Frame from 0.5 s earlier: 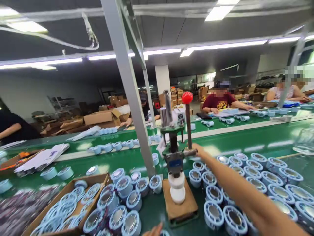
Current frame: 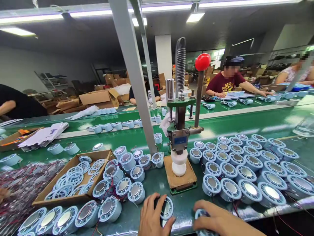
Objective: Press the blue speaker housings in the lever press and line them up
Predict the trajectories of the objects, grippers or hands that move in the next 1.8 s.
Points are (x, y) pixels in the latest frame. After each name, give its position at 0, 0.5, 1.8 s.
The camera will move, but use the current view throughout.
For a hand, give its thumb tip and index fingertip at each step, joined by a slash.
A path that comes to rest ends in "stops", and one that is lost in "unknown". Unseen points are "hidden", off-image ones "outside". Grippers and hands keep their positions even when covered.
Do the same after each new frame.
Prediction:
blue speaker housing: hidden (183, 212) (169, 185)
blue plastic ring cover: (166, 208) (183, 208) (169, 183)
left hand: (167, 218)/(165, 198) (179, 223)/(179, 192) (174, 191)/(166, 175)

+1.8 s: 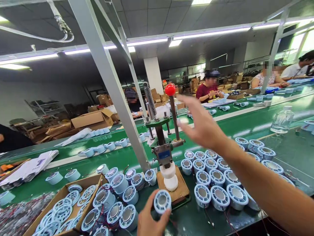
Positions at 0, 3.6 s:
blue speaker housing: (162, 203) (194, 142)
blue plastic ring cover: (162, 200) (195, 139)
right hand: (179, 124)/(174, 103) (195, 148)/(189, 140)

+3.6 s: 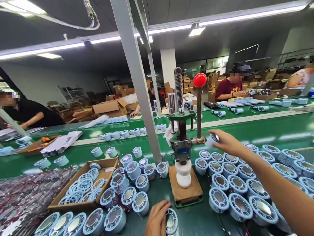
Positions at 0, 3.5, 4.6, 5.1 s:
blue plastic ring cover: hidden hidden (86, 183) (93, 175)
right hand: (213, 148)/(207, 138) (181, 179)/(191, 164) unknown

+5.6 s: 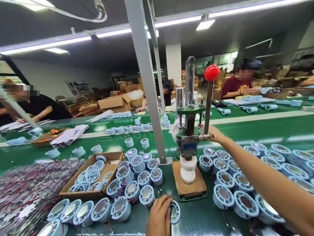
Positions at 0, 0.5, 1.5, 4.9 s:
blue speaker housing: hidden (199, 219) (185, 210) hidden
blue plastic ring cover: (173, 211) (175, 209) (185, 206) hidden
left hand: (169, 210)/(173, 201) (174, 219)/(173, 196) (186, 209)/(178, 188) (167, 217)/(171, 199)
right hand: (203, 126)/(203, 127) (205, 234)/outside (207, 211)/(190, 183) unknown

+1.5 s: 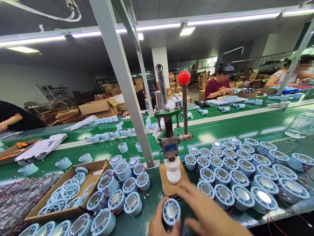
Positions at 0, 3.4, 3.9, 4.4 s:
blue speaker housing: (132, 203) (132, 203) (129, 208) (172, 223)
left hand: (172, 212)/(165, 192) (155, 224)/(158, 204) outside/(157, 225) unknown

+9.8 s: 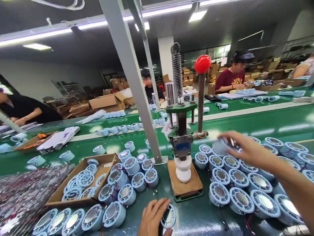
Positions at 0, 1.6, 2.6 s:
press lever with red knob: (201, 96) (201, 96) (250, 160)
blue speaker housing: hidden (170, 190) (184, 172)
blue plastic ring cover: (168, 216) (170, 186) (184, 169)
left hand: (163, 228)/(168, 201) (176, 195)/(169, 179) (189, 175)/(181, 159)
right hand: (222, 147)/(216, 139) (211, 156)/(197, 132) (261, 159)/(250, 152)

